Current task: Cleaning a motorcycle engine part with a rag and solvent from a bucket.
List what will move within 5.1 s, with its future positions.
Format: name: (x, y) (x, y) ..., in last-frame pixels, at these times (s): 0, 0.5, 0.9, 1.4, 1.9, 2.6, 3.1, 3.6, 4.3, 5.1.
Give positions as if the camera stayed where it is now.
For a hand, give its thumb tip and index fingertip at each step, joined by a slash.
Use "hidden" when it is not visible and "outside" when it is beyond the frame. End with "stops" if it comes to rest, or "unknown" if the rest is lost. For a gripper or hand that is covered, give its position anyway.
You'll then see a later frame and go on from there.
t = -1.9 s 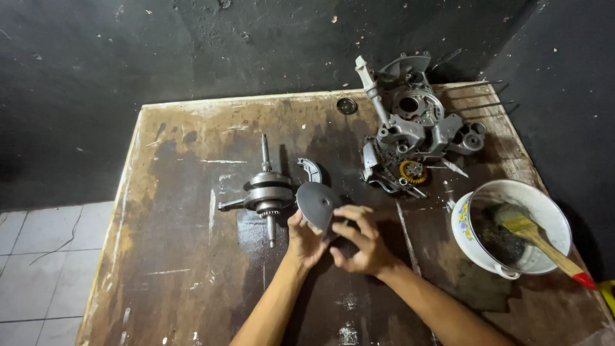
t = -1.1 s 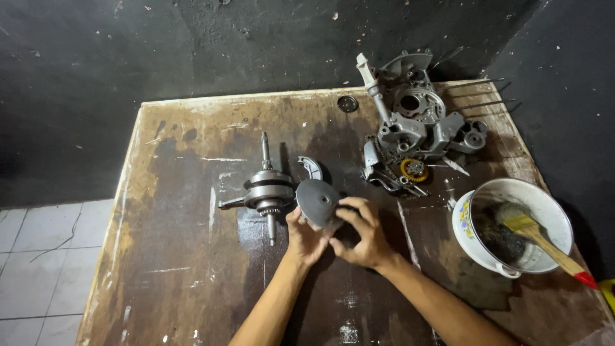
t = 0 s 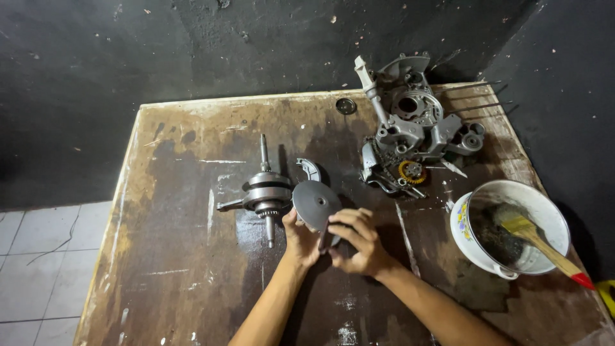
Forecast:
dark maroon scrubbing rag: (326, 236) (328, 229) (324, 232) (333, 221) (336, 212) (336, 214) (337, 211) (330, 233) (330, 222) (330, 212)
left hand: (292, 211)/(321, 201) (295, 212)/(318, 198) (295, 211)/(319, 200) (297, 216)/(325, 201) (300, 214)/(324, 205) (306, 217)/(327, 207) (303, 215)/(321, 214) (302, 217)/(327, 203) (293, 215)/(321, 200) (289, 214)/(318, 197)
right hand: (329, 250)/(332, 228) (333, 247)/(334, 225) (327, 248)/(331, 231) (330, 244)/(337, 223) (334, 237)/(342, 212) (332, 241)/(341, 219) (333, 239)/(343, 212) (334, 254)/(337, 229) (330, 251)/(337, 221) (327, 249)/(333, 207)

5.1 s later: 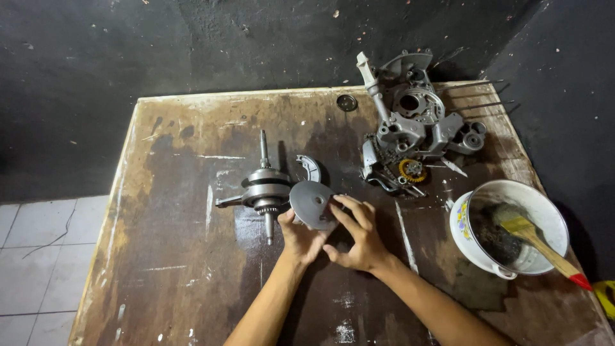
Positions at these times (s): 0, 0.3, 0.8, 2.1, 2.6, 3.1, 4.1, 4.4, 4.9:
round grey finned pulley disc: (314, 205) (316, 205) (313, 205) (317, 206) (319, 206) (317, 205) (324, 207) (331, 214) (338, 218)
dark maroon scrubbing rag: (329, 210) (330, 203) (326, 221) (327, 207) (329, 206) (321, 231) (330, 208) (333, 201) (381, 186)
left hand: (287, 211)/(317, 195) (288, 217)/(314, 212) (282, 214)/(316, 196) (292, 212)/(318, 202) (295, 213)/(318, 205) (293, 211)/(323, 200) (303, 215)/(327, 201) (321, 221)/(336, 201) (328, 226)/(337, 204)
right hand: (325, 247)/(332, 204) (327, 237)/(336, 201) (327, 245)/(329, 215) (327, 240)/(334, 208) (327, 240)/(335, 208) (327, 254)/(328, 230) (330, 241)/(333, 210) (348, 229)/(338, 203) (387, 197)/(389, 196)

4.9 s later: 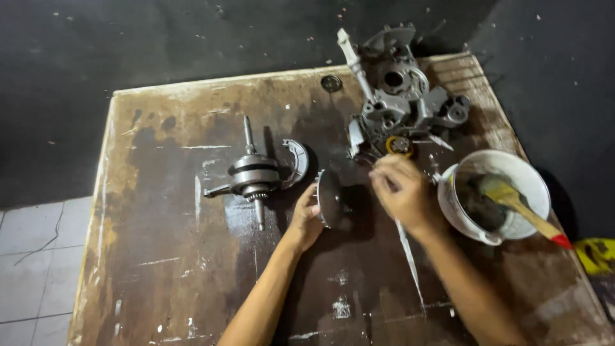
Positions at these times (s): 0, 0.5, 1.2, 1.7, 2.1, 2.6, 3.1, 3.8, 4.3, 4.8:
round grey finned pulley disc: (329, 199) (315, 195) (329, 194) (340, 201) (334, 202) (326, 202) (324, 187) (314, 193) (313, 198) (323, 206)
dark maroon scrubbing rag: (370, 163) (496, 123) hidden hidden (478, 180) (544, 179) (374, 179) (324, 194) (307, 210) (321, 198)
left hand: (319, 207)/(328, 186) (301, 208)/(312, 182) (314, 206)/(327, 187) (325, 211)/(339, 193) (318, 212)/(332, 193) (300, 220)/(309, 221) (297, 196)/(303, 206) (290, 200)/(303, 205) (295, 205)/(319, 196) (311, 211)/(330, 190)
right hand: (377, 174)/(378, 173) (504, 138)/(509, 127) (472, 162)/(464, 161) (479, 188)/(471, 182) (491, 190)/(489, 178) (547, 176)/(555, 178) (388, 180)/(378, 169) (326, 210)/(324, 192) (317, 249)/(313, 217) (323, 239)/(322, 201)

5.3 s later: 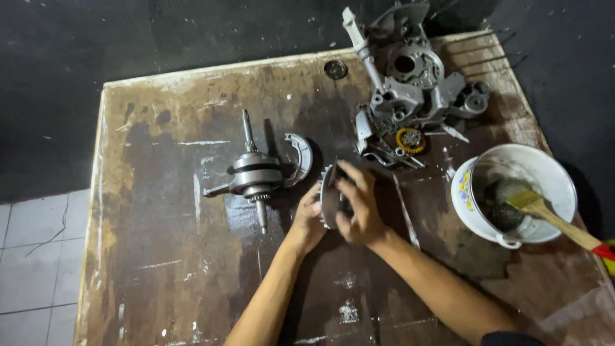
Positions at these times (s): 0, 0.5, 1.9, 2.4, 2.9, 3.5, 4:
round grey finned pulley disc: (331, 196) (330, 195) (320, 182) (322, 186) (321, 184) (314, 183) (315, 181)
dark maroon scrubbing rag: (334, 178) (334, 178) (323, 186) (326, 196) (327, 184) (325, 191) (333, 179)
left hand: (318, 205)/(335, 184) (317, 201)/(336, 186) (297, 187)/(312, 199) (300, 196)/(327, 181) (299, 192)/(320, 192) (291, 191)/(314, 179) (289, 187)/(312, 176)
right hand: (337, 211)/(338, 178) (337, 211)/(338, 178) (319, 221)/(326, 180) (325, 209)/(327, 194) (320, 218)/(331, 181) (326, 214)/(329, 189) (327, 207)/(336, 175)

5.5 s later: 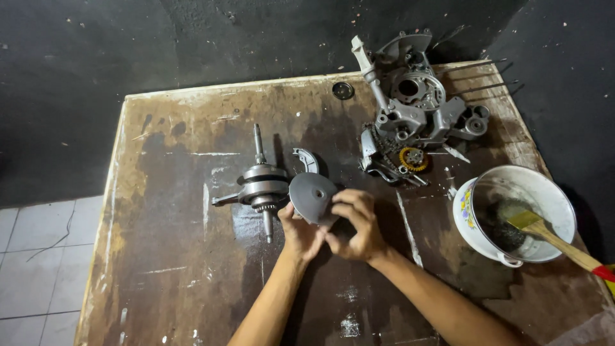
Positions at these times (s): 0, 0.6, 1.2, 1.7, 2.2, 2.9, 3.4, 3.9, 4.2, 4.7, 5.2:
round grey finned pulley disc: (313, 198) (312, 199) (313, 198) (313, 198) (312, 198) (317, 199) (318, 201) (322, 204) (328, 206) (334, 211) (341, 214)
dark maroon scrubbing rag: (329, 211) (329, 221) (317, 224) (330, 198) (328, 210) (331, 191) (324, 218) (331, 196) (335, 192) (330, 209) (342, 205)
left hand: (288, 204)/(316, 191) (284, 202)/(317, 189) (280, 206)/(317, 191) (285, 203)/(317, 187) (284, 202)/(316, 187) (288, 203)/(320, 189) (290, 205)/(323, 190) (296, 208)/(328, 195) (309, 211)/(332, 195) (324, 219)/(339, 204) (330, 224)/(341, 202)
right hand: (326, 234)/(335, 211) (335, 231)/(335, 219) (332, 241)/(325, 223) (337, 216)/(336, 199) (333, 222)/(334, 208) (336, 209)/(338, 191) (328, 236)/(328, 217) (339, 217)/(337, 198) (334, 224)/(339, 191) (338, 250)/(333, 217) (348, 240)/(346, 204)

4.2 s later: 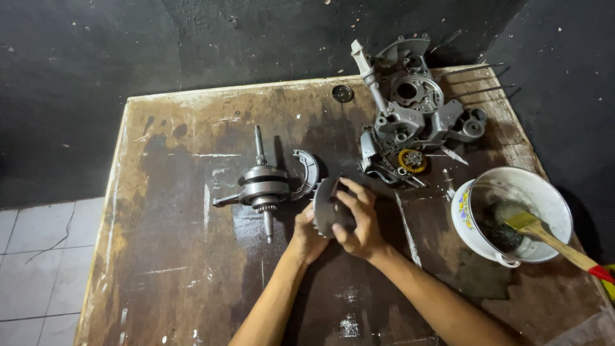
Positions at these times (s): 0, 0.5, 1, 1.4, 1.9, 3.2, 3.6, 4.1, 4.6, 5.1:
round grey finned pulley disc: (329, 207) (334, 211) (341, 215) (338, 213) (338, 212) (323, 203) stops
dark maroon scrubbing rag: (335, 193) (330, 209) (343, 205) (335, 206) (335, 206) (327, 215) (329, 209) (323, 219) (330, 202) (331, 193)
left hand: (309, 211)/(332, 196) (324, 220)/(339, 205) (331, 225)/(341, 203) (329, 221)/(342, 206) (326, 221)/(343, 202) (312, 202)/(329, 197) (304, 206)/(325, 204) (302, 205)/(325, 202) (308, 208)/(326, 202) (305, 205)/(328, 196)
right hand: (334, 225)/(339, 192) (338, 250)/(334, 217) (348, 240)/(346, 205) (344, 243)/(339, 212) (342, 241)/(339, 208) (330, 250)/(331, 218) (336, 235)/(334, 206) (330, 251)/(327, 221) (332, 233)/(333, 202) (330, 229)/(336, 191)

